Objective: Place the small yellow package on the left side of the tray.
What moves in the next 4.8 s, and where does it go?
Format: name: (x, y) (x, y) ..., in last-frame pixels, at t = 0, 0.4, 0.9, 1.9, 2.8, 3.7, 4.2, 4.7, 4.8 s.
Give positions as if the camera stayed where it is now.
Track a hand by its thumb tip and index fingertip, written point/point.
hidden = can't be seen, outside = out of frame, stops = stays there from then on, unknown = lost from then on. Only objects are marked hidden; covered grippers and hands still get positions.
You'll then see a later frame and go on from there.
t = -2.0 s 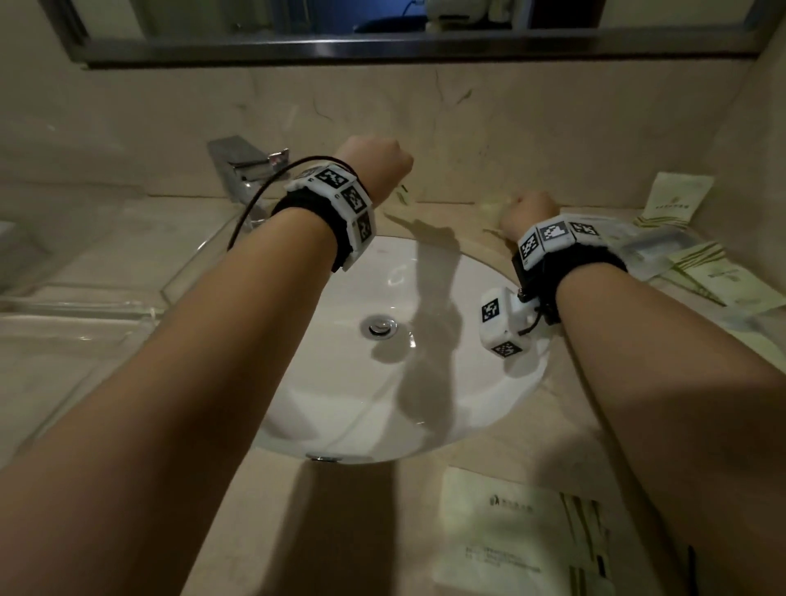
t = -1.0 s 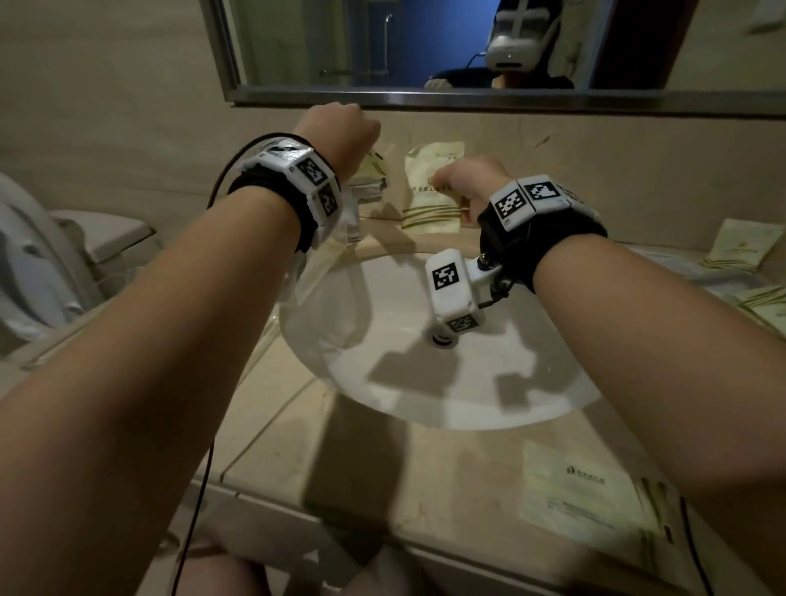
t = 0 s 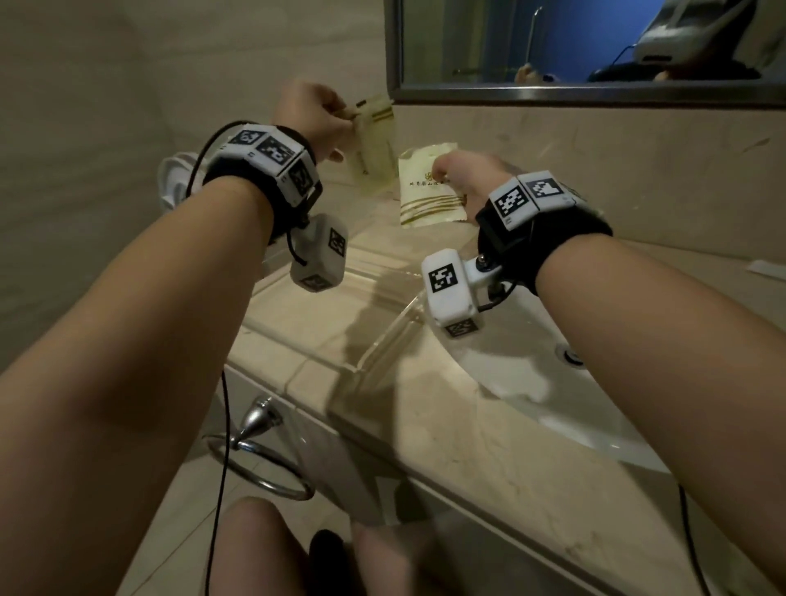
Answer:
small yellow packet: (372, 145) (308, 194) (287, 274) (316, 317) (349, 336) (343, 337) stops
small yellow packet: (430, 184) (372, 225) (358, 274) (365, 300) (365, 299) (295, 303) hidden hidden hidden
left hand: (348, 122)/(355, 124) (290, 168)/(294, 165) (277, 251)/(275, 244) (304, 311)/(293, 284) (336, 338)/(329, 308) (257, 279)/(255, 293) (321, 309)/(313, 288) (310, 320)/(315, 293) (311, 322)/(318, 294)
right hand: (432, 180)/(440, 172) (378, 221)/(382, 220) (355, 266)/(366, 268) (367, 291)/(366, 289) (376, 286)/(367, 262) (339, 308)/(337, 290) (348, 335)/(339, 314) (364, 338)/(339, 316) (363, 338)/(339, 316)

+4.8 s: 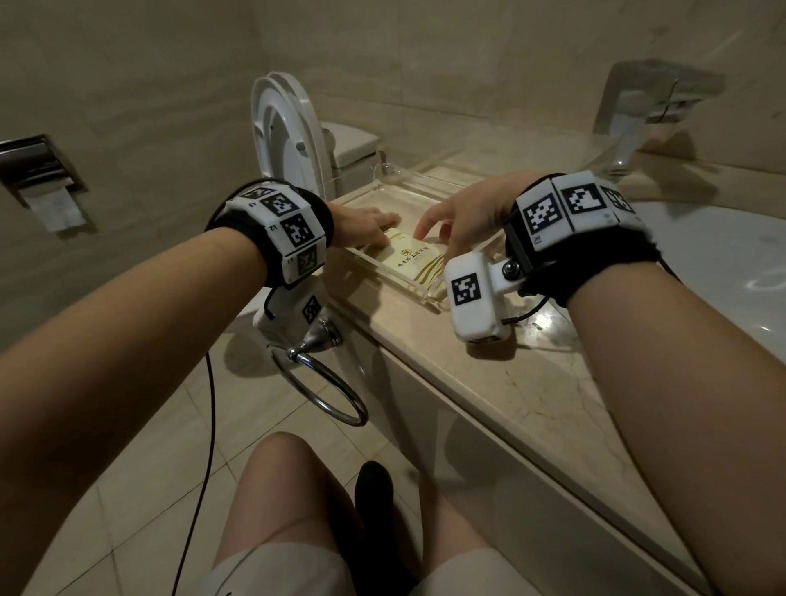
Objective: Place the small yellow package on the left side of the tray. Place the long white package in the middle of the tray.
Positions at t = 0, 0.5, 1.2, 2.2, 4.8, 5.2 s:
flat yellow striped packet: hidden hidden outside outside (771, 390) (614, 313)
left hand: (383, 243)/(393, 216) (443, 175)/(443, 146) (636, 138)/(648, 131) outside (759, 351)/(744, 343) (593, 276)/(598, 277)
right hand: (439, 265)/(414, 240) (462, 199)/(454, 197) (680, 194)/(669, 193) outside outside (756, 311)/(770, 300)

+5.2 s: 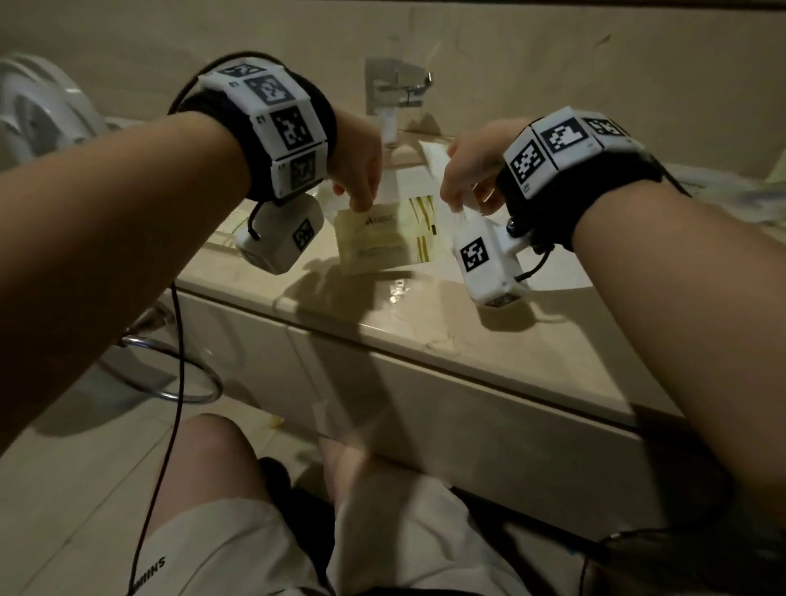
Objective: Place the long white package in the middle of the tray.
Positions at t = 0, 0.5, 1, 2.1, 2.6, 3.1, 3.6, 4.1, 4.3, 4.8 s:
flat yellow striped packet: (386, 235) (339, 204) (284, 154) (174, 115) (177, 117) (153, 190) (171, 206) (164, 206) (144, 186) (144, 186)
long white package: (452, 197) (398, 192) (333, 179) (221, 154) (225, 159) (229, 163) (271, 152) (264, 158) (261, 152) (262, 104)
left hand: (362, 208)/(362, 206) (316, 175)/(316, 175) (254, 116)/(259, 121) (128, 85)/(135, 74) (150, 118)/(156, 107) (111, 183)/(106, 177) (160, 176)/(149, 162) (179, 202)/(188, 197) (185, 157)/(195, 160) (191, 113)/(217, 171)
right hand: (445, 208)/(446, 198) (395, 184)/(399, 180) (338, 155)/(340, 150) (212, 141)/(215, 139) (217, 151)/(217, 146) (225, 149)/(229, 146) (273, 140)/(278, 137) (264, 148)/(267, 144) (255, 140)/(260, 138) (263, 101)/(263, 97)

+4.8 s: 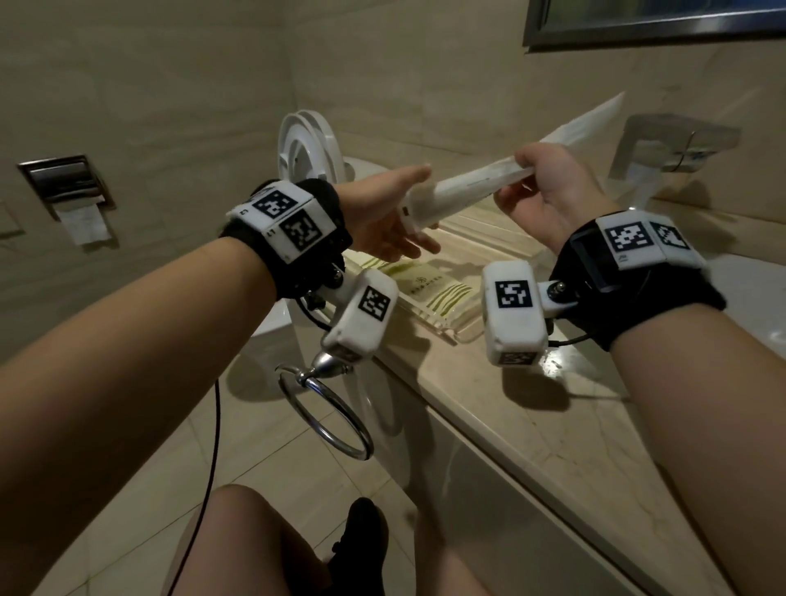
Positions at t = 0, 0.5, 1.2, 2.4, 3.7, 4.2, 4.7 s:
long white package: (510, 170) (442, 167) (445, 179) (470, 226) (475, 253) (475, 253) hidden
left hand: (433, 175)/(439, 235) (364, 192)/(369, 181) (346, 167)/(353, 173) (445, 219)/(447, 228) (450, 214)/(443, 217) (497, 184)/(502, 186) (598, 187)/(606, 189)
right hand: (508, 164)/(512, 161) (509, 143)/(501, 157) (524, 182)/(518, 183) (493, 233)/(497, 245) (509, 230)/(500, 240) (565, 210)/(551, 220) (681, 217)/(669, 226)

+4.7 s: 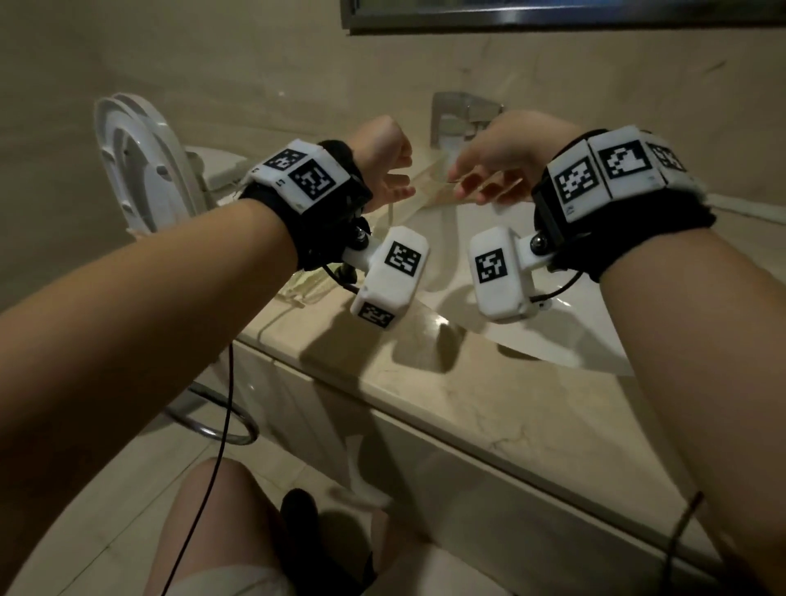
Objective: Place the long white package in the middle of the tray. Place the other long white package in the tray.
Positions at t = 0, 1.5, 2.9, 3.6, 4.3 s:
long white package: (747, 209) (747, 209) outside (779, 225) (763, 212)
left hand: (397, 153)/(410, 156) (768, 178)/(756, 177) (752, 220)/(744, 211) (741, 230)/(713, 221) (734, 185)/(714, 182)
right hand: (453, 172)/(452, 181) outside outside outside outside

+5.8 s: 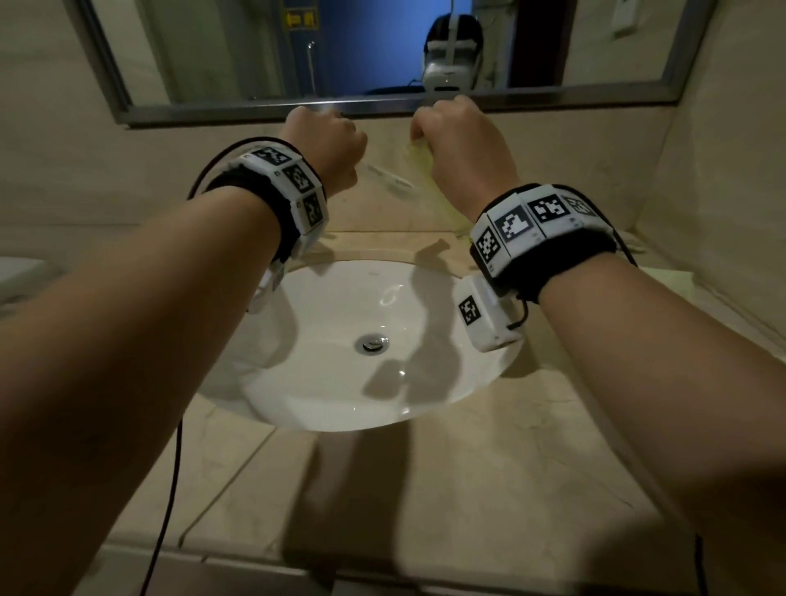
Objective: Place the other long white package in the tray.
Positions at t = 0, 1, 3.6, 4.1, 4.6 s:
long white package: (393, 179) (139, 168) outside outside outside
long yellow package: (432, 184) (194, 190) (14, 261) (55, 251) (16, 240)
left hand: (349, 154)/(343, 146) (54, 136)/(52, 121) outside outside outside
right hand: (433, 122)/(415, 120) (180, 101)/(154, 94) (96, 260)/(68, 239) (124, 228)/(119, 205) (62, 231)/(54, 237)

